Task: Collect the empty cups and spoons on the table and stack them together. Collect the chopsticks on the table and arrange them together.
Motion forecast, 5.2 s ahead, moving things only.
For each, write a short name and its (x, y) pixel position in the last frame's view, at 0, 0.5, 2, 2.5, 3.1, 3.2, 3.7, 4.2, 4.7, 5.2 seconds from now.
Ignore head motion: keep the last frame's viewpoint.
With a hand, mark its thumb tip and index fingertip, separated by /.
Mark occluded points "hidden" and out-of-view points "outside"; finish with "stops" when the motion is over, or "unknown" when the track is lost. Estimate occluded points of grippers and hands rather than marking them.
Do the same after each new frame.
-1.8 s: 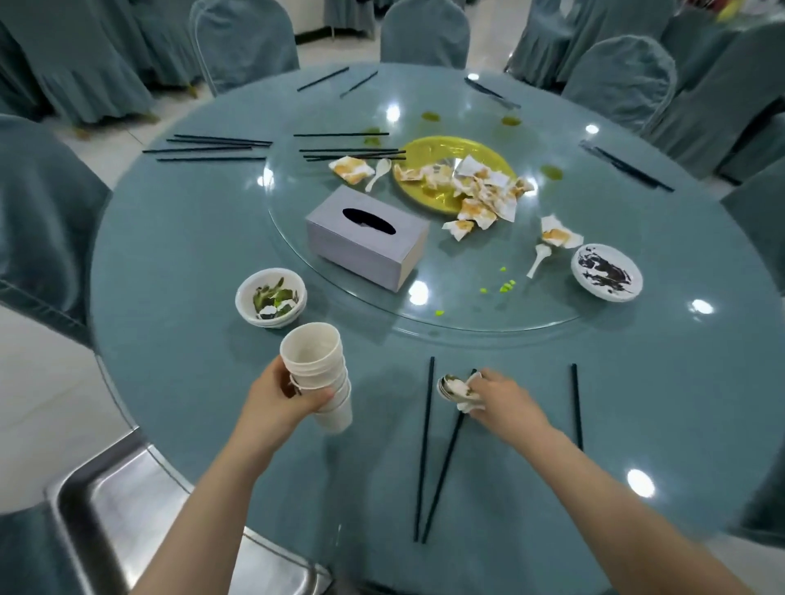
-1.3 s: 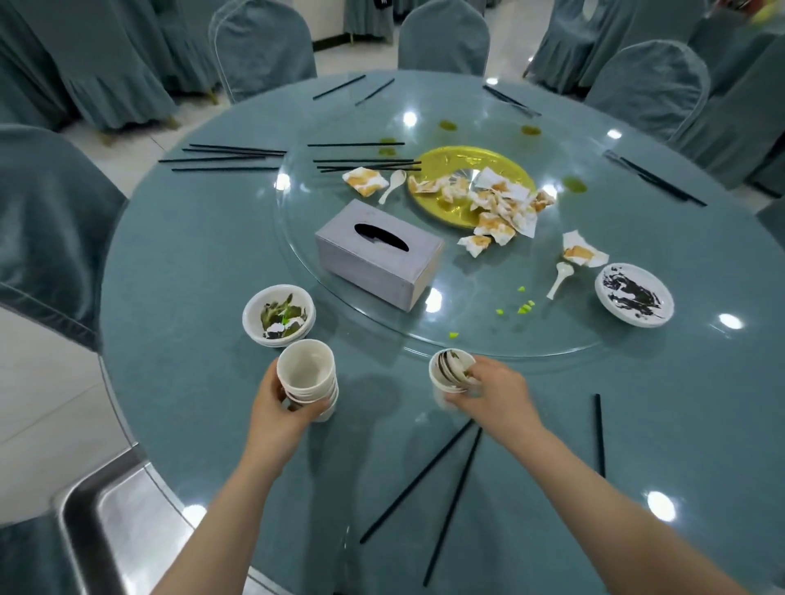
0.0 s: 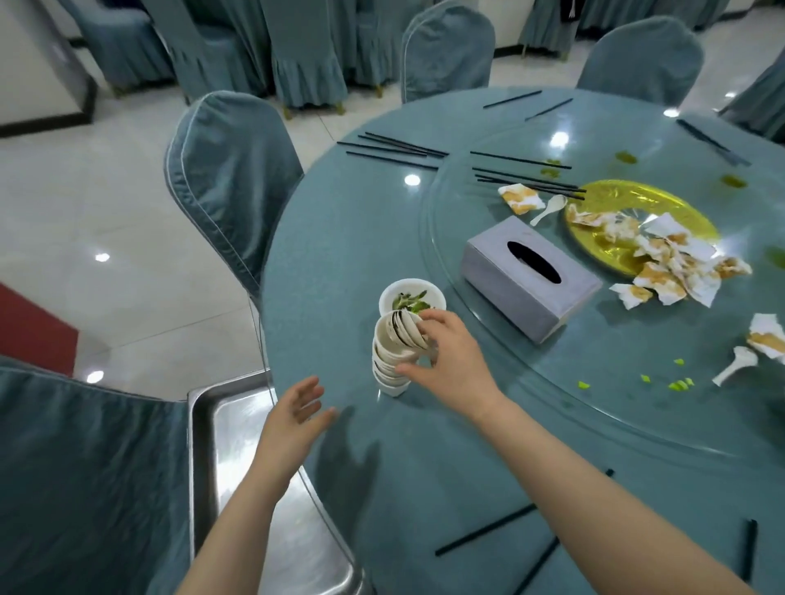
bunch of white spoons: (412, 330) (446, 384) (431, 328) stops
bundle of black chopsticks: (534, 521) (534, 521) (534, 521) (541, 552) (562, 594) outside outside outside outside outside
single black chopstick: (748, 552) (748, 552) (748, 552) (748, 552) (748, 552) (748, 552) outside (653, 561) hidden hidden
left hand: (335, 411)/(320, 380) (329, 430)/(326, 406) (330, 426)/(336, 408) (341, 464)/(349, 447) (430, 541)/(431, 474) (450, 537)/(448, 471) (493, 549)/(487, 476) (481, 542)/(474, 494) outside outside
right hand: (396, 366)/(408, 332) (466, 401)/(462, 403) (496, 378)/(504, 350) (567, 561)/(539, 500) outside/(565, 569) outside/(599, 573) outside (686, 592)/(682, 588) outside outside

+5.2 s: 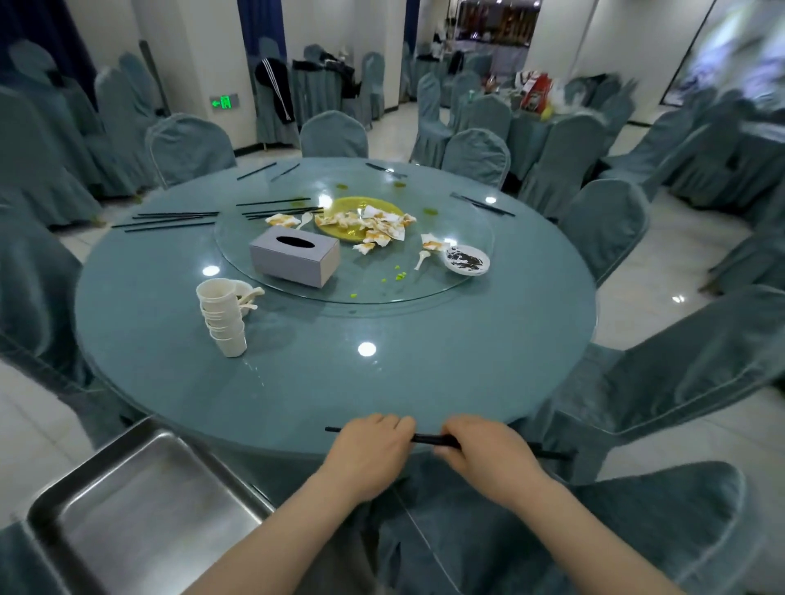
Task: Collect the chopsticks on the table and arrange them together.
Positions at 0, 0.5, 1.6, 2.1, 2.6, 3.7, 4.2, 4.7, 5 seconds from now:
bundle of black chopsticks: (446, 440) (673, 447) (711, 286) (580, 291) (551, 321) (432, 303) (403, 267) (334, 228) (295, 225)
white ceramic spoon: (422, 259) (422, 259) (422, 259) (422, 259) (422, 259) (417, 268) (414, 231) (372, 212) (324, 210)
left hand: (411, 432)/(402, 432) (614, 431)/(603, 432) (678, 303)/(675, 281) (571, 292)/(583, 296) (533, 324)/(540, 322) (425, 304)/(428, 304) (396, 268)/(400, 268) (326, 229)/(333, 227) (285, 222)/(292, 222)
right hand: (432, 441)/(442, 438) (724, 481)/(739, 477) (745, 313)/(734, 315) (596, 305)/(584, 307) (570, 322)/(558, 328) (420, 261)/(415, 267) (413, 232)/(412, 233) (373, 220)/(379, 215) (324, 214)/(325, 215)

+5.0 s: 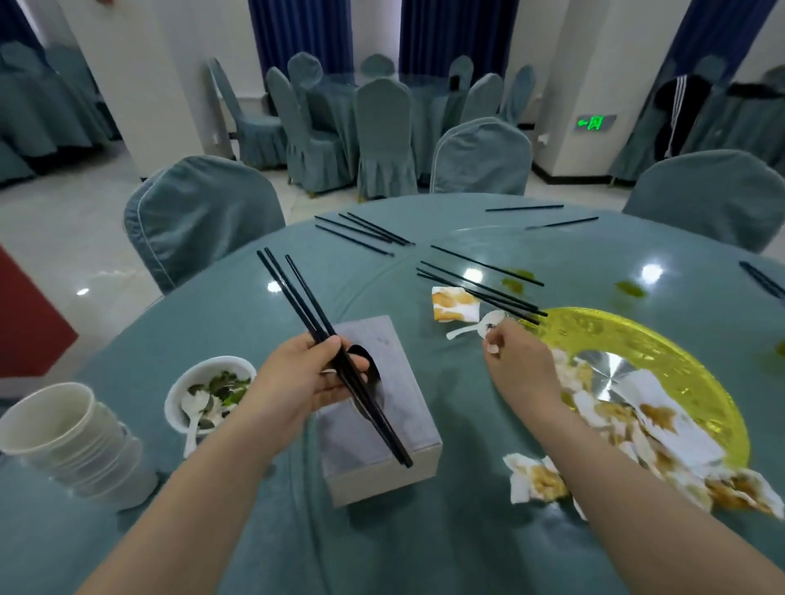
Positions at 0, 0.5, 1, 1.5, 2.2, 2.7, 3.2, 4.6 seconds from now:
bundle of black chopsticks: (336, 358) (324, 363) (242, 377) (1, 447) outside outside outside hidden
white ceramic spoon: (491, 337) (429, 318) (355, 295) (161, 382) (176, 428) (176, 428) hidden hidden
white ceramic spoon: (478, 325) (449, 334) (362, 301) (175, 385) (186, 428) (186, 428) hidden hidden
left hand: (334, 337)/(347, 344) (321, 341)/(331, 347) (237, 347)/(248, 355) outside/(20, 417) outside/(20, 481) (24, 575)/(51, 581) outside unknown
right hand: (490, 342)/(493, 344) (464, 337)/(449, 329) (377, 291)/(372, 281) (186, 376)/(186, 370) (220, 422)/(187, 401) (307, 555)/(273, 505) outside unknown

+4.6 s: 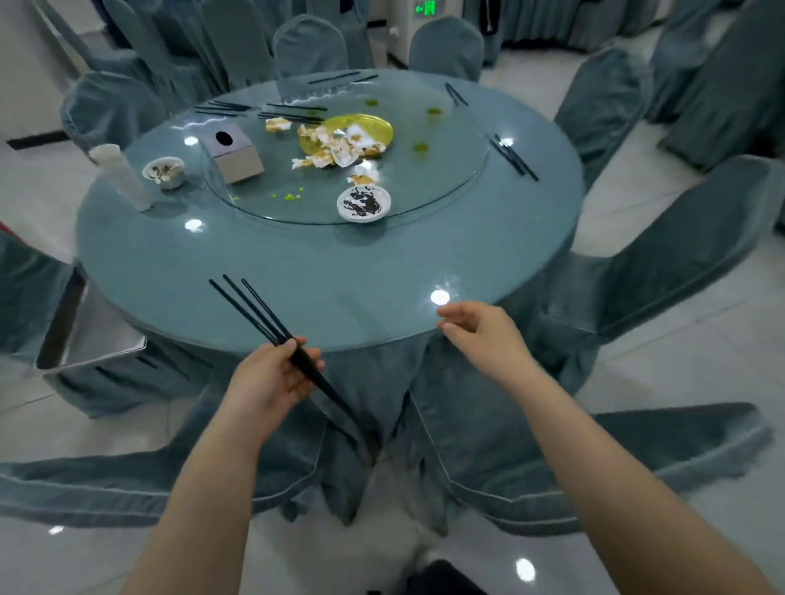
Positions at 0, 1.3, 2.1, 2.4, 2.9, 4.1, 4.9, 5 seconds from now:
bundle of black chopsticks: (294, 353) (742, 218) (768, 120) (724, 105) (650, 94) (516, 158) (504, 150) (504, 151)
left hand: (291, 343)/(304, 342) (743, 196)/(764, 198) (763, 107)/(776, 104) (717, 96)/(726, 93) (644, 86)/(645, 85) (519, 158)/(512, 158) (510, 154)/(507, 149) (509, 154)/(505, 150)
right hand: (442, 325)/(435, 313) outside outside outside (678, 61)/(678, 53) (537, 105)/(530, 108) (476, 104)/(458, 101) (474, 105)/(458, 102)

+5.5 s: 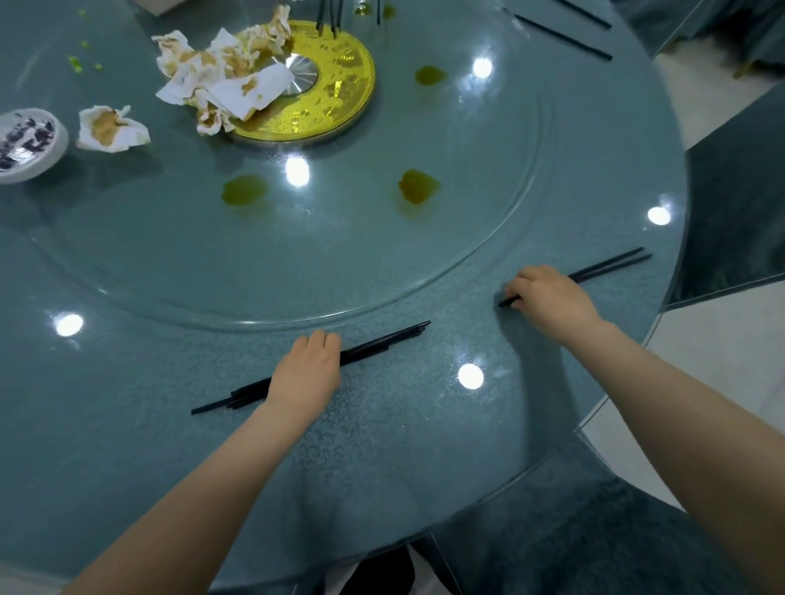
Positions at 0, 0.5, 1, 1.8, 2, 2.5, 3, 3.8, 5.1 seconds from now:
bundle of black chopsticks: (314, 367) (317, 375) (360, 378) outside outside outside outside outside outside
small bunch of black chopsticks: (310, 368) (318, 377) (363, 382) hidden hidden hidden hidden hidden hidden
pair of black chopsticks: (577, 276) (653, 385) (767, 501) outside outside outside outside outside outside
left hand: (322, 358)/(329, 348) (331, 367)/(337, 354) (369, 374)/(371, 372) (717, 551)/(745, 566) outside outside outside outside outside
right hand: (515, 300)/(512, 292) (546, 361)/(540, 348) (631, 464)/(626, 446) outside unknown

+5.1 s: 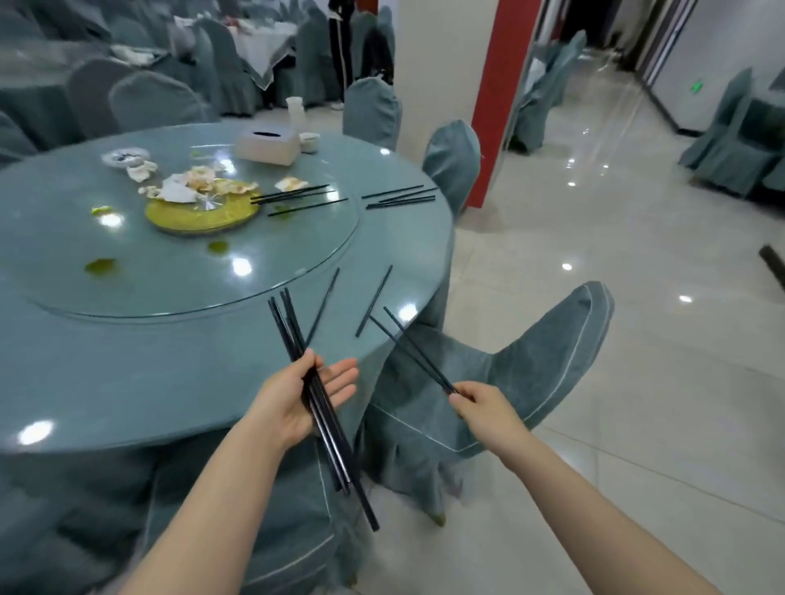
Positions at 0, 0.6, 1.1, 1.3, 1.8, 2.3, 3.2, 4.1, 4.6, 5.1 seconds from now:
bundle of black chopsticks: (315, 395) (237, 365) (225, 364) (225, 358) (264, 337) (270, 362) (348, 440) (536, 256) (551, 218) (510, 184)
pair of black chopsticks: (418, 355) (380, 301) (339, 290) (333, 293) (350, 309) (360, 304) (412, 323) (618, 207) (593, 191) (540, 163)
single black chopstick: (374, 301) (374, 301) (363, 283) (337, 289) (352, 312) (361, 308) hidden hidden hidden hidden
single black chopstick: (323, 308) (323, 308) (323, 308) (321, 305) (349, 309) (350, 306) hidden hidden hidden hidden
left hand: (314, 352)/(324, 364) (219, 338)/(230, 340) (201, 346)/(218, 339) (199, 341)/(216, 334) (243, 324)/(256, 316) (246, 352)/(261, 341) (301, 424)/(326, 416) (515, 236)/(530, 232) (535, 202)/(544, 197) (496, 174)/(503, 169)
right hand: (454, 396)/(457, 411) (394, 327)/(389, 329) (319, 305)/(362, 288) (311, 315)/(339, 288) (366, 303)/(352, 300) (366, 301)/(360, 301) (409, 328)/(415, 322) (615, 208)/(626, 212) (598, 194)/(605, 197) (540, 164)/(545, 164)

